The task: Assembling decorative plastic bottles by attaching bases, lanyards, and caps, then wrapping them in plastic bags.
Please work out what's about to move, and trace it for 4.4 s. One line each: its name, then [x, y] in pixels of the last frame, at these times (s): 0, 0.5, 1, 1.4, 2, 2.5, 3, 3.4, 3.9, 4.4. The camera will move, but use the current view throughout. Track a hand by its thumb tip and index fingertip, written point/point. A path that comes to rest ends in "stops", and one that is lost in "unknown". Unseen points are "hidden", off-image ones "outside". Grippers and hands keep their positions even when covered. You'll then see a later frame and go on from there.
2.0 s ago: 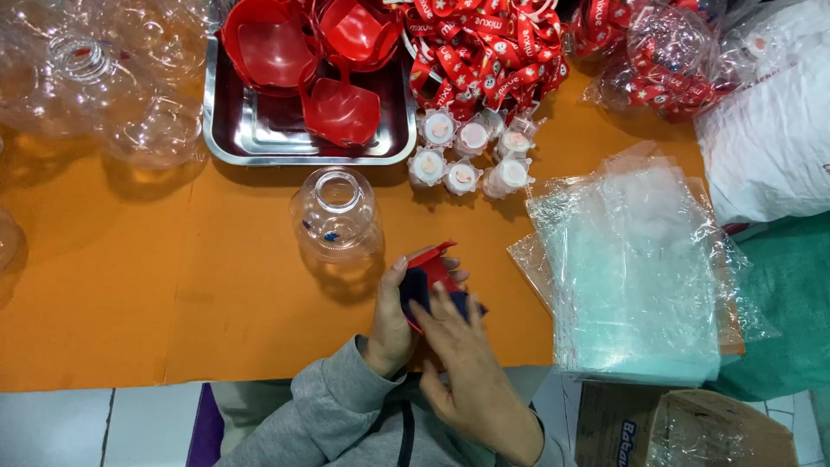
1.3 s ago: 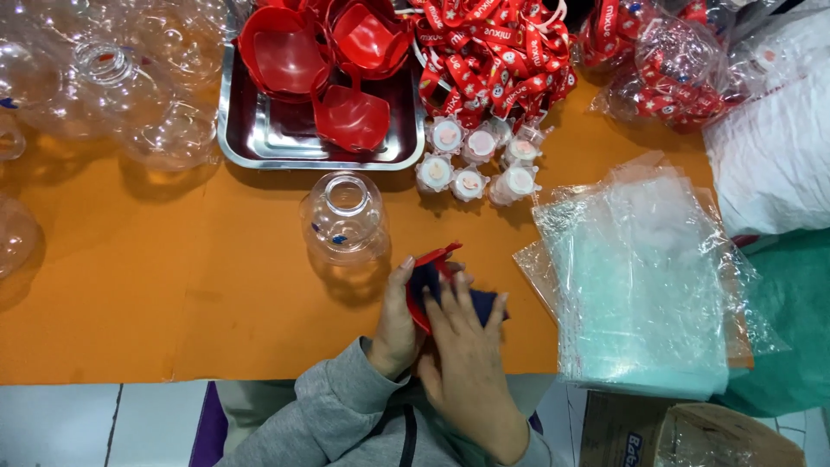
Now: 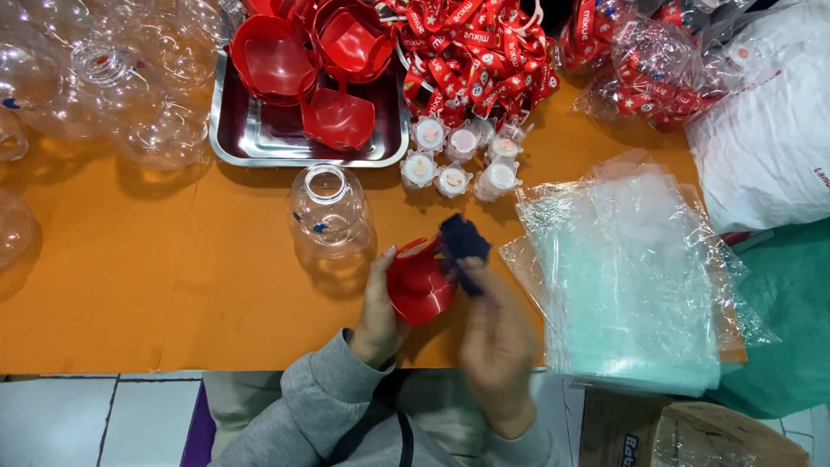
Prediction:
red plastic bottle base with collar: [420, 280] [423, 278] [441, 251] [424, 244] [432, 238] [469, 243] [447, 236] [452, 252] [450, 249] [443, 249]
dark blue cloth: [463, 250] [428, 299] [451, 268] [447, 238] [431, 251] [510, 253] [465, 231] [469, 220] [474, 220] [467, 222]
left hand: [391, 250]/[430, 244] [402, 250]/[448, 270] [428, 211]/[454, 225] [417, 203]/[448, 219] [419, 208]/[460, 229] [448, 226]/[461, 230] [450, 221]/[456, 239] [451, 223]/[455, 244] [450, 222]/[453, 242] [445, 226]/[459, 250]
right hand: [478, 303]/[477, 267] [419, 337]/[404, 298] [393, 325]/[415, 261] [369, 290]/[416, 229] [393, 280]/[408, 239] [515, 244]/[510, 225] [438, 264]/[454, 217] [478, 240]/[476, 203] [482, 239]/[483, 201] [467, 252]/[488, 209]

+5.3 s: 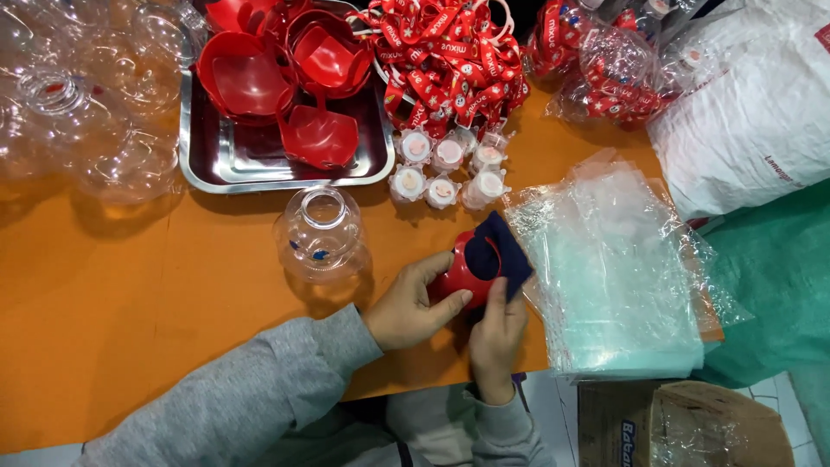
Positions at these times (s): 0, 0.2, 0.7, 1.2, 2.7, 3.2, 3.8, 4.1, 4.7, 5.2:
red plastic bottle base with collar: [464, 272] [460, 274] [450, 275] [450, 261] [454, 271] [469, 271] [448, 272] [441, 273] stops
dark blue cloth: [502, 257] [489, 257] [460, 227] [462, 266] [466, 248] [511, 285] [471, 284] [445, 275] [438, 282] [438, 273]
left hand: [471, 292]/[476, 279] [470, 291]/[469, 286] [459, 292]/[458, 286] [446, 285]/[470, 248] [452, 263]/[471, 251] [449, 258]/[464, 239] [460, 267]/[458, 245] [436, 241]/[457, 252] [424, 237]/[462, 253] [423, 232]/[453, 250]
right hand: [502, 282]/[479, 271] [490, 290]/[511, 253] [468, 263]/[461, 218] [453, 315]/[464, 268] [469, 286]/[478, 239] [517, 280]/[509, 251] [470, 285]/[445, 267] [440, 302]/[434, 278] [427, 273]/[435, 256] [433, 297]/[419, 272]

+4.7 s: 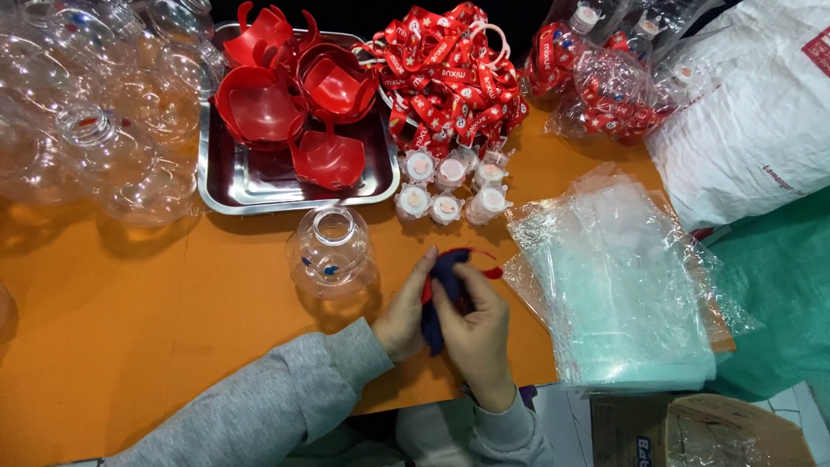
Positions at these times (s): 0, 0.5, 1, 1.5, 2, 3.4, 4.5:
red plastic bottle base with collar: [446, 285] [444, 281] [442, 283] [439, 281] [439, 280] [431, 271] [435, 273]
dark blue cloth: [444, 293] [443, 284] [459, 273] [455, 268] [450, 264] [446, 275] [442, 281]
left hand: [428, 250]/[466, 266] [427, 246]/[457, 262] [434, 237]/[463, 258] [415, 243]/[450, 243] [417, 238]/[448, 246] [407, 239]/[440, 244] [417, 240]/[446, 256]
right hand: [433, 284]/[440, 267] [438, 308]/[425, 284] [459, 249]/[462, 254] [453, 293]/[449, 276] [446, 286]/[441, 269] [404, 326]/[427, 278] [403, 347]/[415, 291]

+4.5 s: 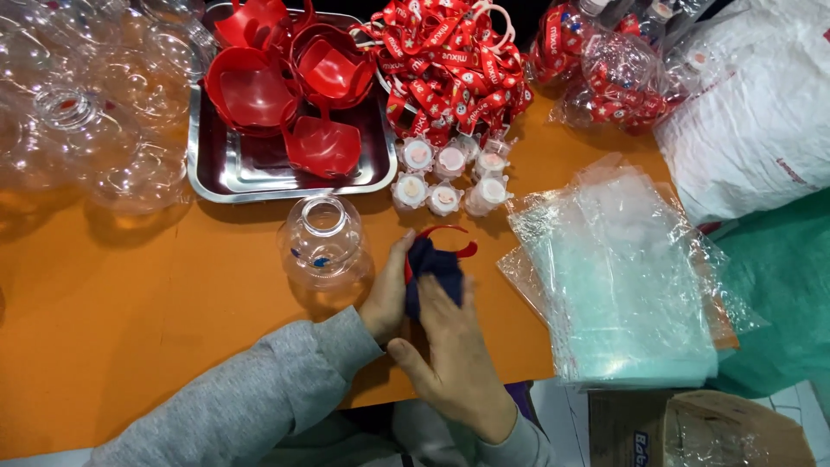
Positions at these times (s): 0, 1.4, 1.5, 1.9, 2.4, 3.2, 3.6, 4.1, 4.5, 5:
red plastic bottle base with collar: [428, 263] [423, 265] [433, 268] [429, 268] [468, 264] [447, 270] [451, 276] [469, 268] [442, 243] [448, 247]
dark blue cloth: [433, 272] [431, 296] [437, 302] [460, 281] [537, 280] [481, 252] [486, 244] [486, 265] [485, 262] [466, 259]
left hand: [409, 229]/[439, 246] [407, 228]/[440, 244] [418, 230]/[450, 252] [412, 234]/[450, 244] [443, 250]/[446, 244] [465, 301]/[466, 296] [465, 307]/[472, 311] [467, 300]/[453, 320] [455, 275]/[446, 295] [448, 289]/[461, 287]
right hand: [390, 341]/[406, 282] [407, 333]/[404, 302] [419, 335]/[407, 326] [393, 325]/[417, 280] [494, 270]/[504, 249] [456, 285]/[468, 241] [472, 280]/[468, 241] [509, 274]/[482, 265] [490, 273]/[493, 247] [434, 267]/[471, 207]

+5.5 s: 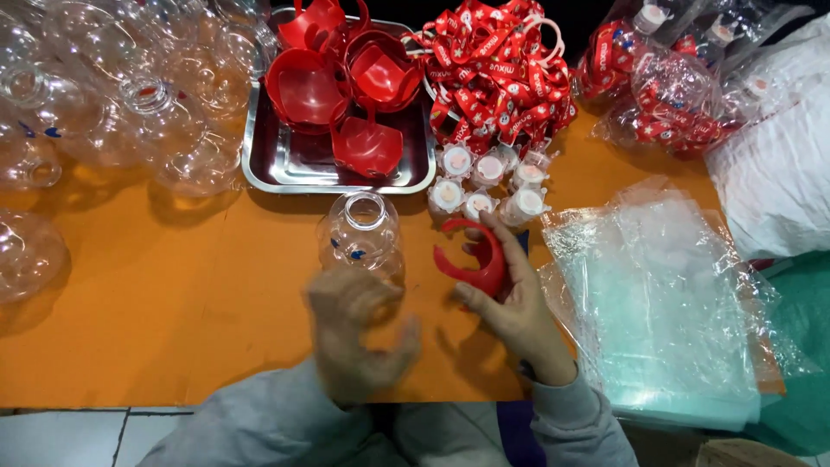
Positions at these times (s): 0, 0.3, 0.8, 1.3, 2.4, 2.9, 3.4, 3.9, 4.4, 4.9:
red plastic bottle base with collar: [480, 262] [448, 266] [433, 283] [432, 288] [421, 273] [419, 276] [410, 274] [398, 269] [390, 278] [391, 249]
clear plastic bottle: [361, 236] [372, 234] [365, 265] [368, 286] [369, 287] [367, 281] [366, 278] [361, 272] [360, 278] [392, 257]
left hand: [414, 315]/[394, 295] [408, 254]/[362, 201] [406, 296]/[387, 233] [402, 321]/[405, 255] [360, 308]/[395, 245] [375, 306]/[385, 245] [395, 308]/[377, 242] [396, 297]/[368, 237] [389, 302]/[366, 233] [405, 303]/[369, 214]
right hand: [457, 287]/[483, 212] [417, 290]/[457, 216] [412, 314]/[434, 232] [431, 312]/[414, 246] [397, 332]/[411, 274] [403, 315]/[410, 280] [405, 309]/[394, 290] [385, 304]/[392, 247] [361, 323]/[425, 253] [392, 302]/[431, 218]

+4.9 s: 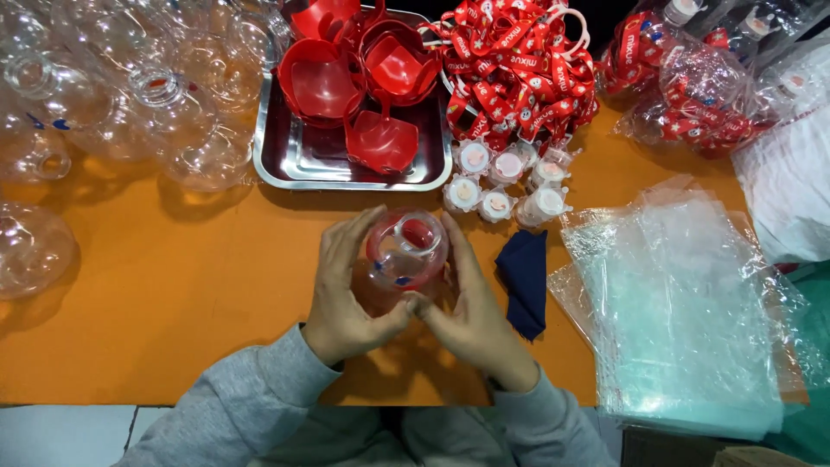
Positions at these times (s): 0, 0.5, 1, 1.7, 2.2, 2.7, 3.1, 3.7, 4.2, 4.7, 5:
red plastic bottle base with collar: [405, 246] [412, 247] [424, 251] [417, 249] [417, 252] [413, 250] [419, 247] [418, 243] [415, 232] [422, 221] [415, 233]
clear plastic bottle: [405, 254] [416, 255] [425, 256] [419, 257] [419, 259] [416, 258] [421, 255] [419, 252] [418, 241] [434, 230] [418, 238]
left hand: [419, 304]/[382, 210] [423, 302]/[387, 213] [430, 309]/[402, 223] [432, 311]/[404, 216] [422, 314]/[399, 217] [425, 309]/[394, 215] [423, 311]/[393, 214] [425, 299]/[396, 211] [418, 289]/[393, 204] [411, 281]/[375, 193] [428, 288]/[382, 193]
right hand: [405, 302]/[446, 214] [420, 296]/[445, 213] [404, 300]/[434, 225] [413, 290]/[440, 221] [406, 302]/[442, 219] [406, 303]/[443, 219] [403, 307]/[453, 213] [418, 295]/[449, 213] [427, 276]/[471, 212] [511, 176]/[520, 148] [552, 99]/[574, 75]

